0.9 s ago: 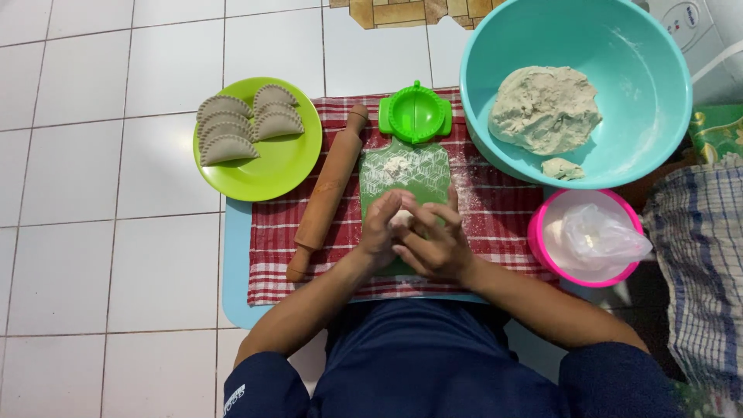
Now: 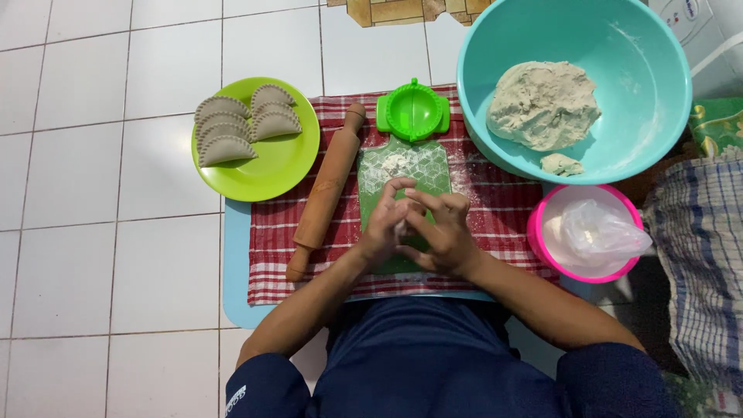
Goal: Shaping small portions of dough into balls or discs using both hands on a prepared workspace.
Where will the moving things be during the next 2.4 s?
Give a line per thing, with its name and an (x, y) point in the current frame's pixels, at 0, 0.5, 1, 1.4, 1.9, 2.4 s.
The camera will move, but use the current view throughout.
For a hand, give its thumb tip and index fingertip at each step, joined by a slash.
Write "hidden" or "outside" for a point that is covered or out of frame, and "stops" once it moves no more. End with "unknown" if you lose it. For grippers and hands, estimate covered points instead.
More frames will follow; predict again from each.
small white dough ball: (409, 216) (413, 216) (426, 217) (421, 221) (421, 227) (428, 234)
left hand: (409, 211)/(411, 184) (424, 219)/(424, 181) (424, 213)/(424, 200) (427, 217)/(421, 203) (435, 233)/(428, 199) (437, 250)/(436, 201)
right hand: (393, 246)/(401, 209) (406, 233)/(412, 196) (415, 228)/(411, 195) (412, 226)/(410, 207) (415, 232)/(406, 211) (414, 234)/(414, 222)

